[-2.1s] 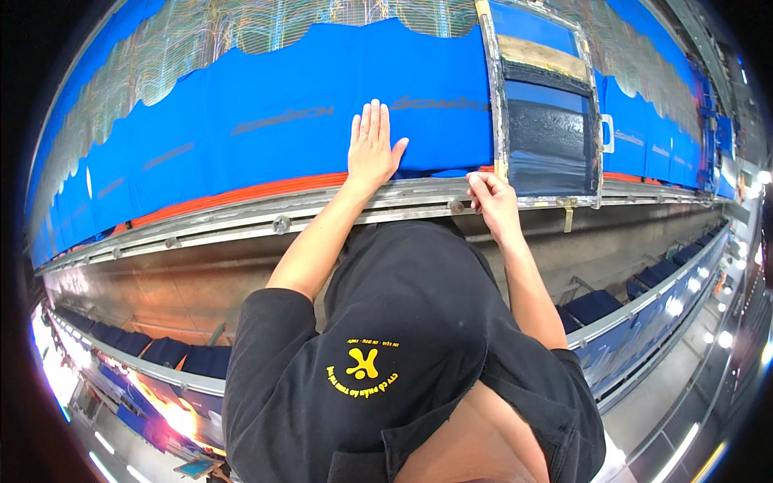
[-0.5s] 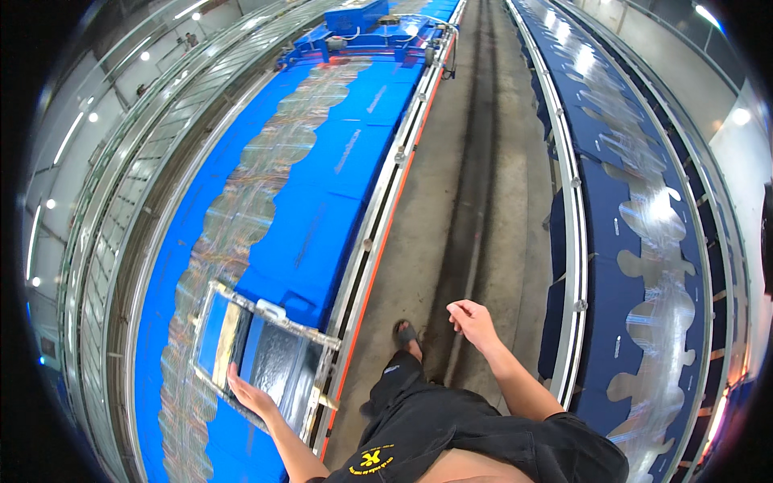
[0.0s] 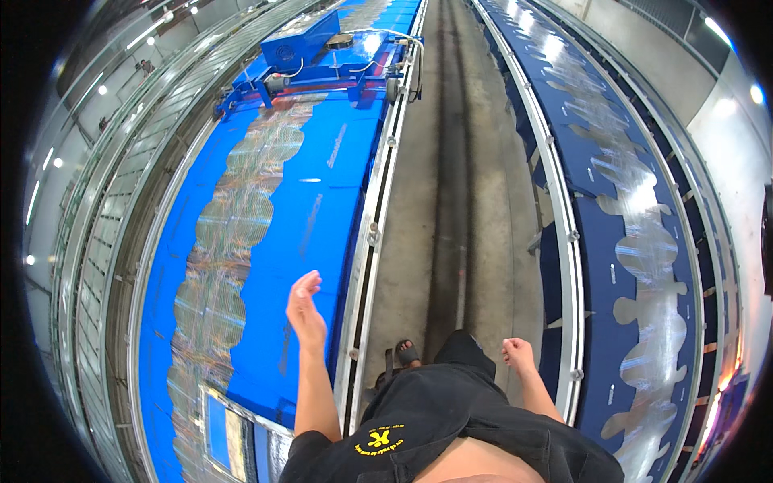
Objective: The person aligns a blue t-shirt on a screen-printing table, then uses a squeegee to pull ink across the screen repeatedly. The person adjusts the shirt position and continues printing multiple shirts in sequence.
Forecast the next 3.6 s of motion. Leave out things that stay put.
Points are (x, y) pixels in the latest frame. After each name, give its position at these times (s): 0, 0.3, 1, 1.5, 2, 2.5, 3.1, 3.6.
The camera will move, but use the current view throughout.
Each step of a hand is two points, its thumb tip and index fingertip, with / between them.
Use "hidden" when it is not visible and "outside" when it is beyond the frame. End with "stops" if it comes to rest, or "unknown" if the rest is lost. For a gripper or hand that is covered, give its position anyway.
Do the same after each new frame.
left hand: (298, 289)/(313, 276) (320, 240)/(341, 239) (347, 196)/(357, 207) (364, 268)/(372, 275) (406, 438)/(402, 421) outside/(422, 468) (419, 457)/(416, 436) (421, 457)/(419, 435)
right hand: (504, 341)/(501, 345) (473, 269)/(473, 274) (417, 124)/(418, 124) (397, 135)/(404, 141) (382, 267)/(391, 269) (678, 272)/(712, 323) unknown

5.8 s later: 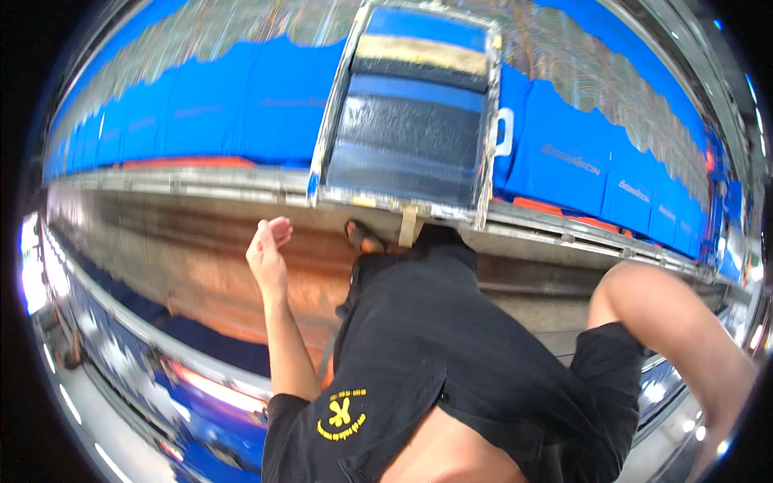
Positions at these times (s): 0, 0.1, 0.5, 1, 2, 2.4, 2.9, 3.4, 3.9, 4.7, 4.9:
metal screen-printing frame: (413, 111) (413, 111) (420, 115) (438, 113) (538, 135) (412, 92) (396, 89) (390, 75) (394, 87) (390, 65) (390, 65)
wooden squeegee: (422, 58) (422, 58) (422, 58) (422, 58) (422, 58) (422, 58) (422, 58) (422, 58) (412, 44) (408, 72) (402, 93)
left hand: (263, 220)/(282, 217) (258, 176)/(277, 176) (293, 123)/(304, 138) (309, 110)/(341, 137) (447, 119)/(456, 150) (295, 88)/(323, 107) (291, 106)/(307, 119) (343, 42)/(338, 28) (379, 37)/(386, 20) (377, 70)/(362, 58) (368, 95)/(357, 81)

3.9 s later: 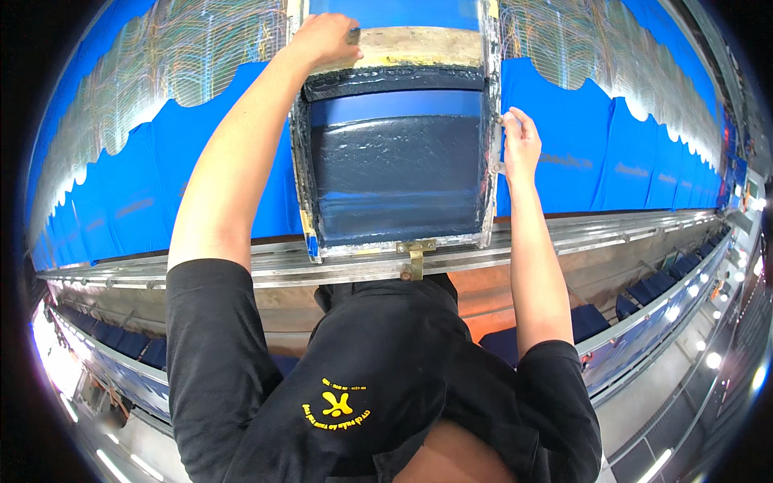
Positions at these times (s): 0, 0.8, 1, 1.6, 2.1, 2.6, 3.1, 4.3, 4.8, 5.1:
metal screen-printing frame: (396, 118) (406, 129) (406, 129) (406, 129) (406, 129) (406, 129) (406, 129) (403, 121) (234, 157) (225, 145)
wooden squeegee: (399, 51) (410, 99) (410, 127) (410, 214) (411, 105) (405, 174) (409, 118) (416, 210) (262, 235) (226, 206)
left hand: (356, 54)/(355, 25) (375, 112)/(351, 101) (373, 146)/(356, 134) (362, 229)/(355, 216) (381, 118)/(339, 108) (370, 193)/(345, 178) (364, 134)/(331, 131) (355, 228)/(350, 212) (248, 252)/(247, 231) (209, 224)/(209, 204)
right hand: (507, 116)/(510, 111) (454, 109)/(471, 98) (459, 142)/(469, 131) (460, 222)/(472, 215) (452, 111)/(476, 104) (453, 188)/(466, 178) (451, 129)/(475, 120) (493, 105)/(493, 99) (359, 110)/(366, 101) (336, 113)/(327, 111)

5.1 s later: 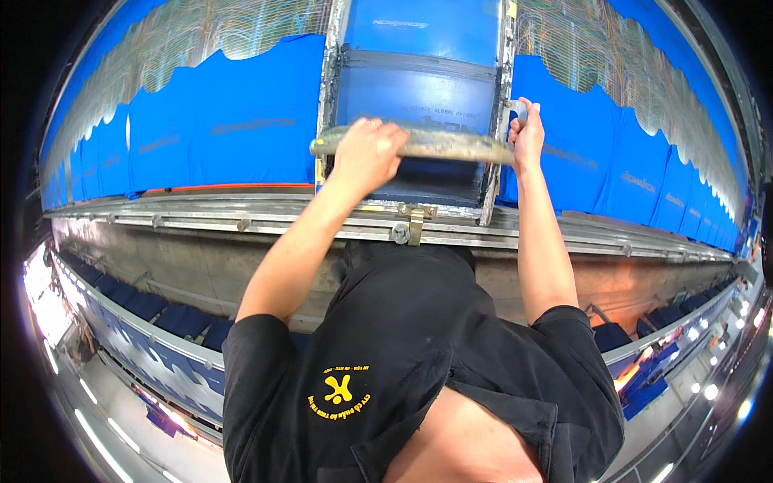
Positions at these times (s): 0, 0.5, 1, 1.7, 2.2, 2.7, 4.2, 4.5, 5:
wooden squeegee: (414, 145) (417, 141) (424, 111) (422, 83) (409, 176) (428, 84) (425, 79) (411, 178) (412, 185)
left hand: (392, 156)/(405, 135) (393, 150)/(408, 133) (405, 117)/(405, 107) (393, 92)/(358, 79) (361, 190)/(352, 166) (391, 94)/(360, 83) (393, 91)/(365, 79) (377, 186)/(359, 168) (370, 194)/(372, 171)
right hand: (537, 105)/(519, 100) (534, 103)/(517, 100) (539, 105)/(515, 99) (454, 101)/(477, 93) (458, 185)/(459, 183) (463, 103)/(488, 98) (454, 98)/(483, 93) (445, 195)/(466, 184) (513, 98)/(509, 103)

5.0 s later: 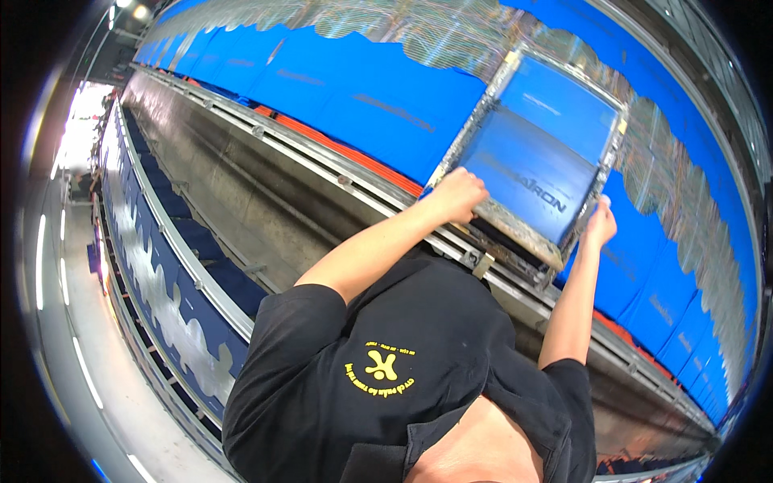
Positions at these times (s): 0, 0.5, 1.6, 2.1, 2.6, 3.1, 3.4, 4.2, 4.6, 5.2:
metal screen-printing frame: (534, 163) (433, 98) (423, 93) (423, 98) (413, 90) stops
wooden squeegee: (505, 225) (395, 161) (384, 141) (428, 87) (420, 87) (380, 143) (413, 96) (391, 137) (407, 101) (418, 98)
left hand: (469, 215)/(480, 198) (373, 162)/(388, 146) (361, 136)/(380, 130) (413, 87)/(420, 78) (395, 83)/(383, 73) (350, 137)/(352, 122) (384, 93)/(370, 82) (361, 134)/(358, 118) (378, 98)/(363, 86) (391, 95)/(381, 83)
right hand: (600, 197)/(595, 201) (520, 140)/(524, 138) (506, 126)/(502, 124) (506, 132)/(503, 134) (444, 105)/(464, 106) (408, 168)/(418, 163) (436, 115)/(454, 117) (425, 165)/(430, 155) (432, 119)/(450, 120) (444, 115)/(462, 114)

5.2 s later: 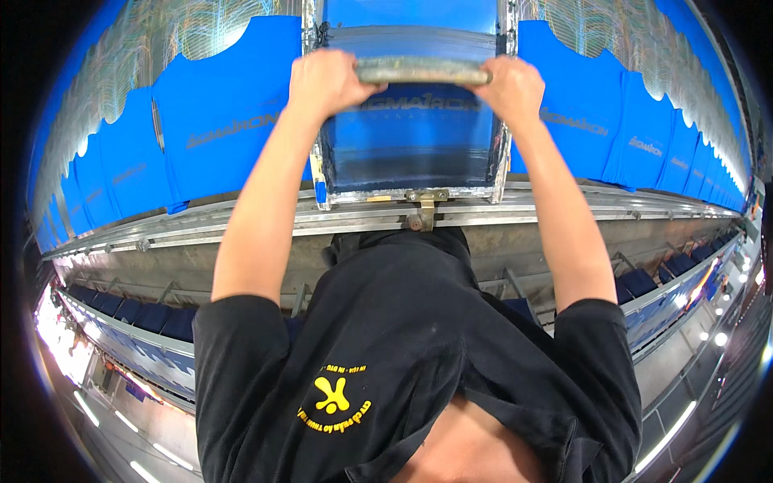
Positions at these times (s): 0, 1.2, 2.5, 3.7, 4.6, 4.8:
metal screen-printing frame: (411, 72) (250, 87) (224, 92) (212, 101) stops
wooden squeegee: (419, 72) (273, 178) (217, 145) (243, 161) (231, 72) (234, 105)
left hand: (382, 87)/(346, 76) (259, 195)/(264, 172) (202, 158)/(207, 140) (211, 185)/(202, 168) (198, 96)/(187, 91) (202, 127)/(192, 118)
right hand: (463, 79)/(487, 71) (384, 48)/(391, 40) (341, 50)/(335, 49) (296, 157)/(289, 146) (270, 68)/(293, 50) (278, 101)/(297, 85)

